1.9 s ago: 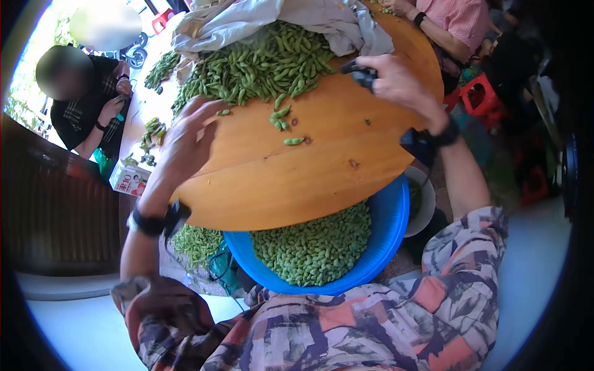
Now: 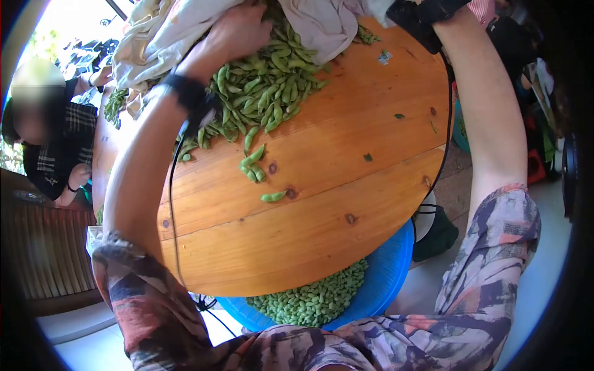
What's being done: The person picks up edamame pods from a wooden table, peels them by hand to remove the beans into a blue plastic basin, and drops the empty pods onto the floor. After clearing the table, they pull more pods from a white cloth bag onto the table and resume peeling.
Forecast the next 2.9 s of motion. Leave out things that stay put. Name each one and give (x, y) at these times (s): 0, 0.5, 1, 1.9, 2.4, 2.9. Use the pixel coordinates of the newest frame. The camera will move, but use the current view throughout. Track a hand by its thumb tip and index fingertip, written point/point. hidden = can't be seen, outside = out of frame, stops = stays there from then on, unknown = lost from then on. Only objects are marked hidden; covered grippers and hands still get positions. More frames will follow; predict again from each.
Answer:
white cloth bag: hidden hidden hidden outside (306, 10) (348, 49)
heap of green edamame pods: hidden hidden hidden (269, 83) (264, 92) (260, 96)

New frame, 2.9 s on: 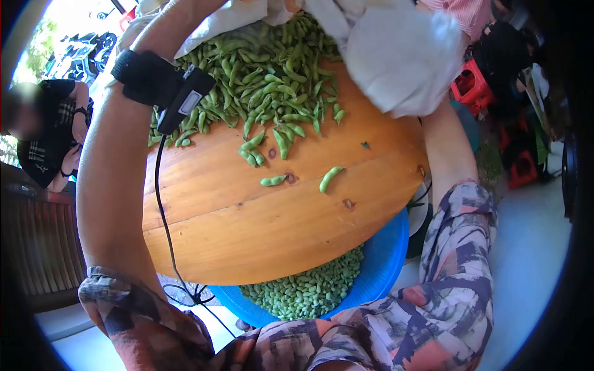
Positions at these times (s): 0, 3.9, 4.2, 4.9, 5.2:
white cloth bag: (353, 32) hidden (296, 12) (261, 12) (261, 12)
heap of green edamame pods: (260, 79) hidden (258, 98) (245, 99) (223, 100)

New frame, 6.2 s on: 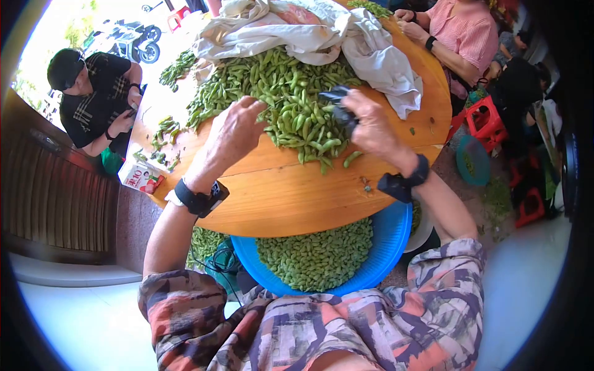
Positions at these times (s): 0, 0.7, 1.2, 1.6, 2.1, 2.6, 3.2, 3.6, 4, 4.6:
green edamame pod: (352, 159) (348, 166) (344, 172) (346, 189) (346, 205) (344, 219) (348, 228) (338, 228) (344, 220) (349, 224)
left hand: (266, 124)/(265, 107) (348, 167)/(347, 158) (337, 178)/(341, 181) (338, 193)/(338, 201) (333, 200)/(341, 210) (343, 217)/(343, 210) (347, 227)/(357, 216) (337, 230)/(351, 221) (340, 224)/(354, 218) (348, 226)/(353, 233)
right hand: (347, 120)/(338, 105) (404, 167)/(392, 148) (374, 191)/(359, 175) (365, 196)/(347, 198) (370, 201)/(352, 208) (369, 233)/(353, 221) (355, 243)/(357, 235) (345, 246)/(346, 234) (353, 242)/(354, 224) (363, 234)/(357, 232)

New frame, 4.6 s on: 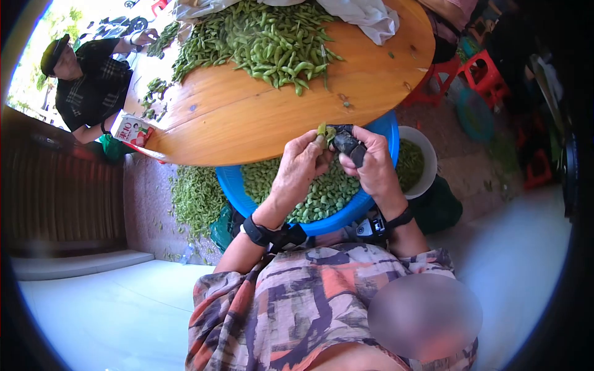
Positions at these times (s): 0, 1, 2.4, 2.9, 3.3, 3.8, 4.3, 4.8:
heap of green edamame pods: (267, 44) (267, 44) (266, 54) (255, 42) (269, 42) stops
green edamame pod: hidden hidden hidden hidden (298, 69) (319, 108) (323, 118) (323, 131)
left hand: (324, 137)/(333, 148) (293, 163)/(303, 155) (259, 108)/(246, 72) (300, 80)/(302, 73) (301, 76)/(301, 70) (317, 118)/(313, 116) (316, 124)/(306, 123) (325, 133)/(319, 131)
right hand: (343, 145)/(336, 144) (452, 124)/(445, 111) (353, 68)/(342, 53) (375, 84)/(364, 67) (368, 102)/(355, 99) (343, 113)/(328, 122) (343, 122)/(327, 124) (351, 149)/(339, 135)

